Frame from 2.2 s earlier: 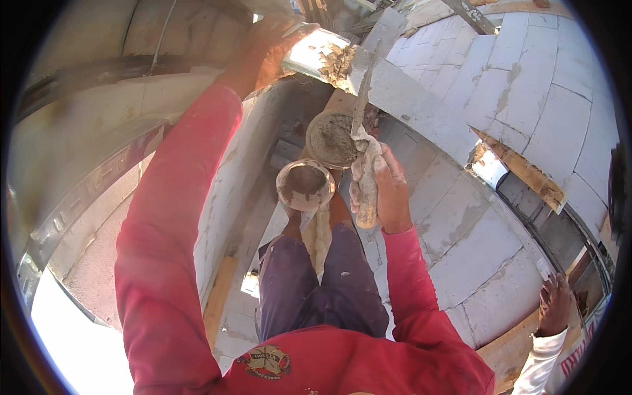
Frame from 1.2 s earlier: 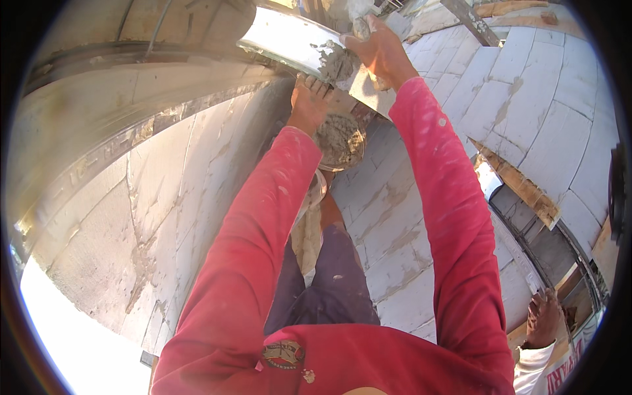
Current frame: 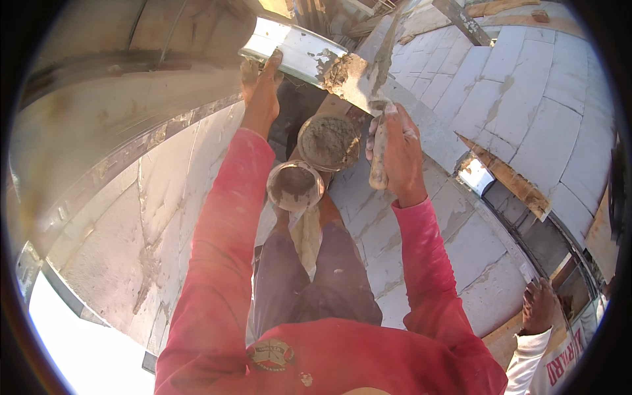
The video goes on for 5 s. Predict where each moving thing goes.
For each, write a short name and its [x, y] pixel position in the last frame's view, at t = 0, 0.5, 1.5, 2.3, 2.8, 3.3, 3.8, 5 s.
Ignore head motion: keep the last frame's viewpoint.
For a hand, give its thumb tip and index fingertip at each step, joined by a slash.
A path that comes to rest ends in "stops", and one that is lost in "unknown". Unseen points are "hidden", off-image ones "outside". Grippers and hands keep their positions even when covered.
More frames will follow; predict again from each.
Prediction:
wooden-handled mortar trowel: [379, 107] [327, 143] [330, 140] [329, 142] [334, 144] [329, 136] stops
left hand: [280, 56]/[250, 56] [279, 57]/[251, 56] [281, 59]/[252, 55] [284, 41]/[279, 36] [281, 38]/[282, 33] [279, 51]/[243, 49] [270, 54]/[245, 54] [268, 55]/[241, 52]
right hand: [387, 104]/[372, 104] [336, 148]/[323, 155] [339, 140]/[325, 151] [341, 141]/[327, 149] [343, 139]/[328, 149] [341, 137]/[326, 148] stops

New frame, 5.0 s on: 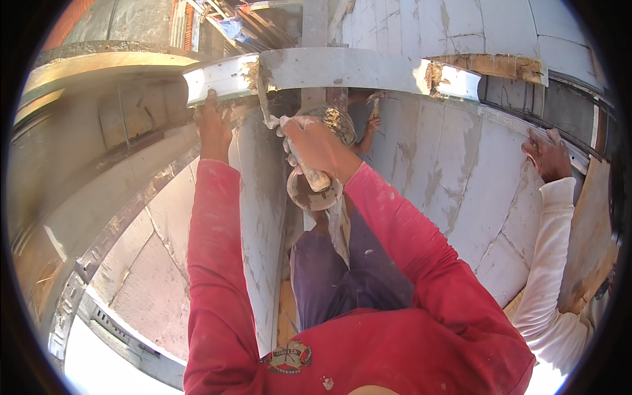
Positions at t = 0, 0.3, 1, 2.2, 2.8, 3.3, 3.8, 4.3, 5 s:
wooden-handled mortar trowel: [276, 123] [278, 125] [280, 124] [272, 134] [276, 129] [306, 190] [352, 199] [331, 191] [331, 191]
wooden-handled claw hammer: [375, 105] [375, 105] [375, 105] [375, 105] [375, 105] [375, 105] [375, 105] [375, 105] [388, 159]
left hand: [215, 94]/[200, 103] [215, 93]/[201, 102] [216, 93]/[200, 102] [217, 93]/[197, 107] [216, 94]/[196, 108] [216, 95]/[199, 103] [291, 231]/[274, 220] [308, 244]/[297, 234] [309, 238]/[302, 228]
right hand: [284, 122]/[280, 140] [286, 123]/[282, 141] [287, 122]/[284, 141] [284, 127]/[283, 146] [287, 123]/[287, 144] [317, 193]/[315, 192] [355, 216]/[361, 206] [352, 167]/[365, 161] [399, 149]/[408, 143]

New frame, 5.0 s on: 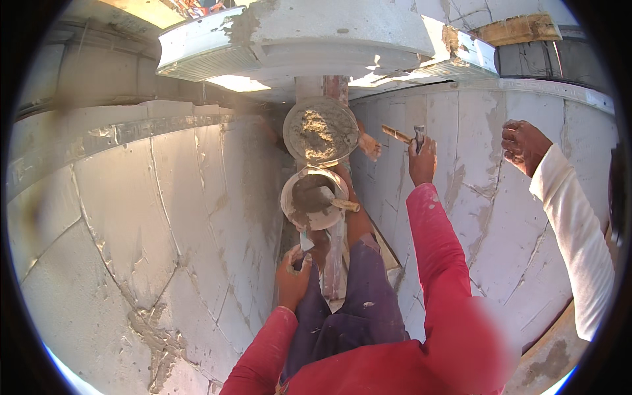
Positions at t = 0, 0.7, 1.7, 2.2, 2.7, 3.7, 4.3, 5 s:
left hand: [308, 260]/[299, 248] [277, 288]/[268, 274] unknown

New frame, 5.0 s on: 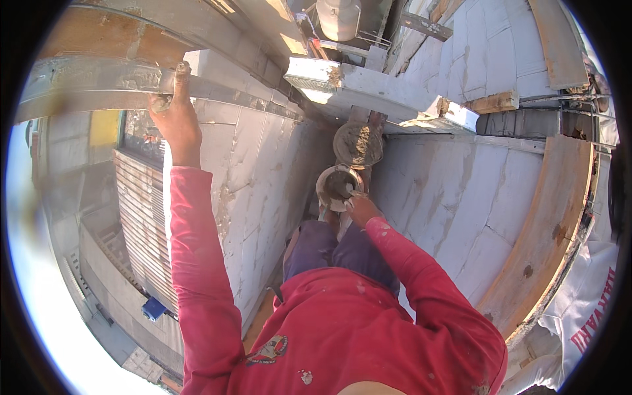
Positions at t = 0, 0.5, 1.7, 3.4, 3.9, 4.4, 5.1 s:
long metal straightedge bar: [168, 83] [171, 110] [259, 98] hidden hidden [217, 118] [185, 95]
left hand: [191, 67]/[177, 67] [190, 84]/[185, 83] [197, 52]/[193, 38] unknown
right hand: [348, 205]/[349, 201] [371, 202]/[376, 200] outside [400, 157]/[409, 159] [402, 160]/[405, 161] [410, 163]/[414, 160] [395, 211]/[396, 216]

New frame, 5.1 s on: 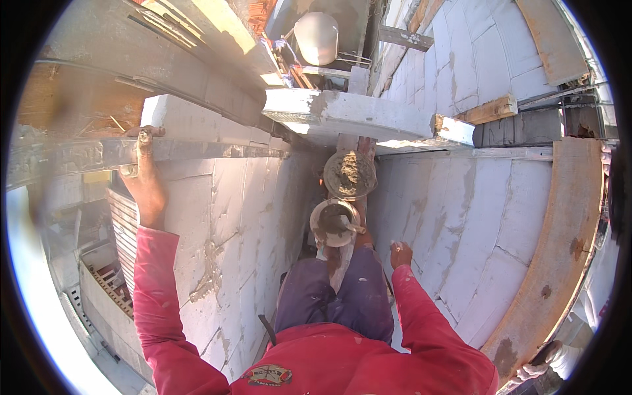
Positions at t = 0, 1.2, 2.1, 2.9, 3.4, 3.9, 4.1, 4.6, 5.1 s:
long metal straightedge bar: [148, 150] [139, 147] [139, 136] [143, 140] [143, 162] [143, 162] [145, 166] [147, 103] [109, 81]
left hand: [145, 134]/[156, 132] [160, 125]/[161, 120] [159, 121]/[160, 118] [161, 125]/[156, 118] [162, 147]/[163, 145] [157, 147]/[155, 146] [161, 151]/[159, 147] [180, 92]/[154, 80] [90, 57]/[99, 51]
right hand: [393, 241]/[395, 246] [410, 245]/[408, 246] [415, 248]/[412, 249] [416, 245]/[414, 246] [412, 241]/[411, 243] stops

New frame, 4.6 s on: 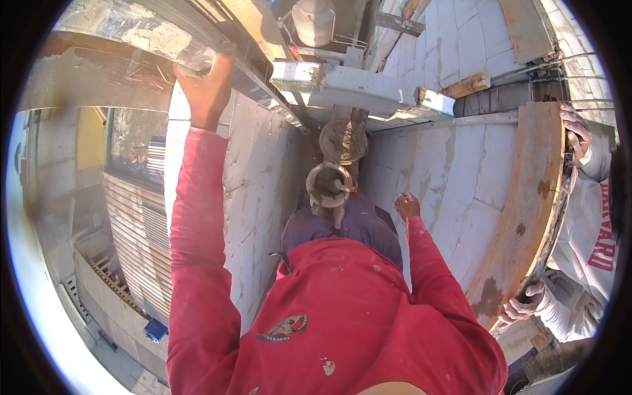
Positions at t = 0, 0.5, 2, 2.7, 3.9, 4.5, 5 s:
long metal straightedge bar: [197, 54] [181, 31] [169, 35] [151, 58] [175, 17] [186, 13] [195, 19]
left hand: [229, 48]/[201, 40] [172, 10]/[172, 8] outside unknown

